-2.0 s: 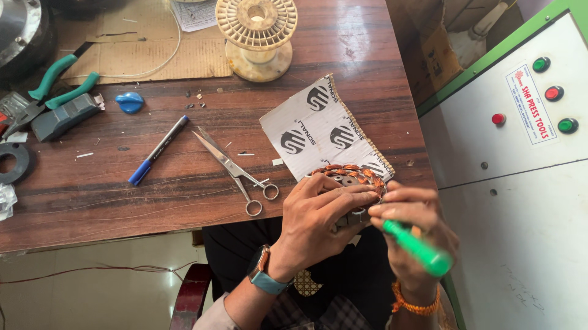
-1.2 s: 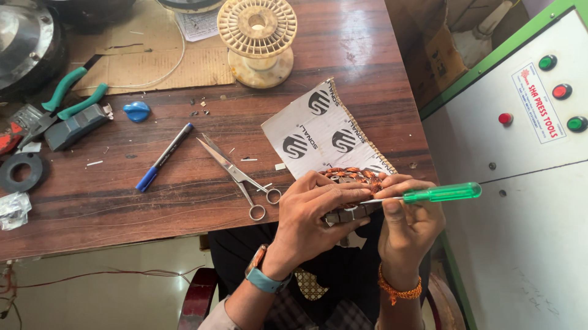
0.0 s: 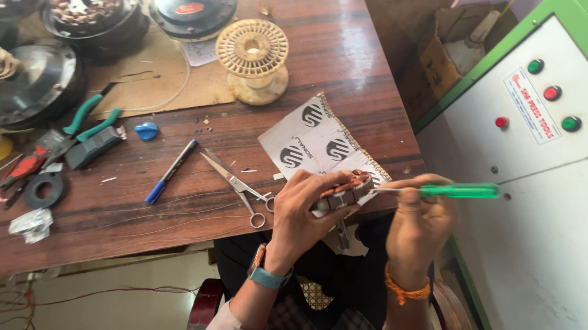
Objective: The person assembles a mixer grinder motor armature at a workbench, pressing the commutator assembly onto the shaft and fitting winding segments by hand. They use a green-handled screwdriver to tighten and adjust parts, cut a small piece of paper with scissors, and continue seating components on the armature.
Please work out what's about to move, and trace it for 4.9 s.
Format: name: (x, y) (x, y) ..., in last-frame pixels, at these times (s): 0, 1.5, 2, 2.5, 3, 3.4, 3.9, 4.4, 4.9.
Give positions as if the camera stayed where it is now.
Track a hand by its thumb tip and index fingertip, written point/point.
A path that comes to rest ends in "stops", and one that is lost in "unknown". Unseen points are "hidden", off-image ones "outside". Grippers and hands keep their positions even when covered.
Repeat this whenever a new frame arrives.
green-handled screwdriver: (434, 191) (391, 131) (400, 131) (386, 147) (382, 132) (375, 128) (374, 140) (383, 144) (391, 152)
copper-wound motor armature with shaft: (340, 194) (312, 143) (313, 146) (314, 146) (315, 145) (314, 145) (315, 143) (316, 143) (317, 151)
left hand: (354, 207)/(346, 172) (317, 152)/(318, 117) (320, 158)/(323, 126) (323, 159)/(324, 128) (323, 161)/(327, 117) (330, 151)/(327, 122) (328, 149)/(327, 119) (326, 154)/(328, 123) (332, 161)/(331, 131)
right hand: (408, 186)/(415, 173) (383, 142)/(382, 119) (384, 138)/(382, 117) (361, 145)/(385, 118) (357, 136)/(368, 125) (347, 135)/(360, 122) (348, 136)/(363, 123) (357, 137)/(372, 130) (364, 149)/(380, 137)

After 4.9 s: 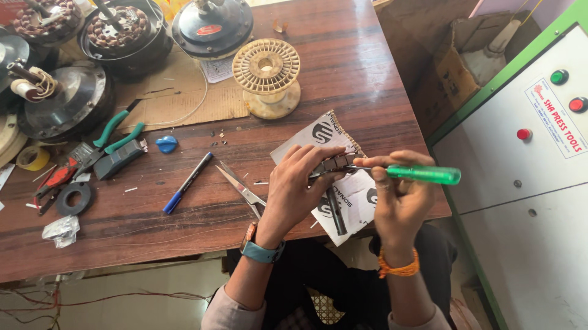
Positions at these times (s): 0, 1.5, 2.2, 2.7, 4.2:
green-handled screwdriver: (402, 171) (384, 157) stops
copper-wound motor armature with shaft: (329, 167) (333, 177) (332, 191) (344, 191) (344, 191)
left hand: (344, 177)/(342, 148) (340, 192)/(347, 157) (309, 204)/(294, 165) (300, 204)/(294, 196) (284, 147)/(284, 147)
right hand: (376, 166)/(393, 154) (398, 155)/(402, 152) (404, 158)/(406, 157) (404, 157)/(406, 155) (391, 187)/(398, 173)

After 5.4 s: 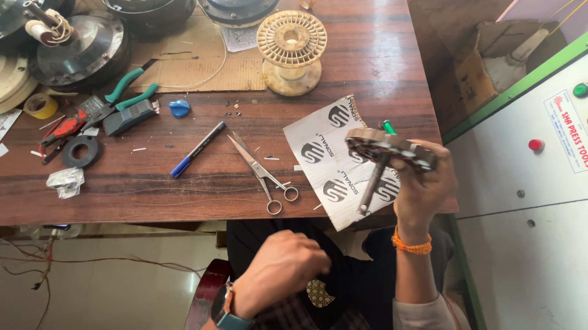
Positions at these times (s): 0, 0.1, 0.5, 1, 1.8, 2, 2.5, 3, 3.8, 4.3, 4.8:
copper-wound motor armature with shaft: (390, 151) (371, 155) (366, 160) (368, 161) (365, 161) (365, 161) (365, 161) (369, 159) (359, 158) (343, 156) (360, 155)
left hand: (317, 266)/(318, 268) (324, 286)/(322, 289) (342, 324)/(338, 323) (335, 305)/(337, 306) (320, 314)/(332, 289) (309, 282)/(311, 251) (329, 213)/(342, 179) (343, 169)/(359, 146) (384, 158)/(403, 158) (359, 149)/(368, 149) (374, 162)/(382, 152)
right hand: (394, 160)/(410, 145) (371, 164)/(387, 147) (371, 179)/(379, 149) (396, 188)/(400, 136) (377, 188)/(373, 186) (377, 189)/(373, 186) (370, 189)/(369, 182) (364, 184)/(362, 182) (365, 181)/(361, 181) (356, 184)/(353, 182) (350, 186)/(351, 183)

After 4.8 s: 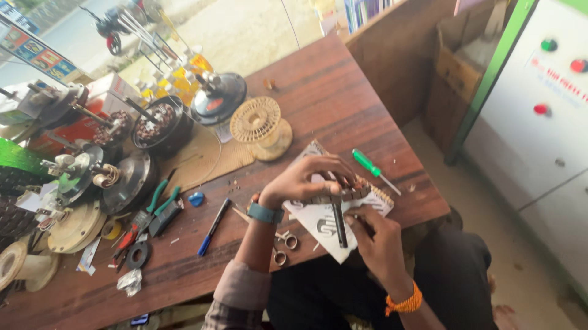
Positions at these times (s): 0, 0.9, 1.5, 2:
copper-wound motor armature with shaft: (334, 191) (337, 191) (335, 187) (343, 183)
left hand: (341, 194)/(353, 181) (339, 202)/(350, 161) (337, 194)/(362, 182) (342, 211)/(359, 207)

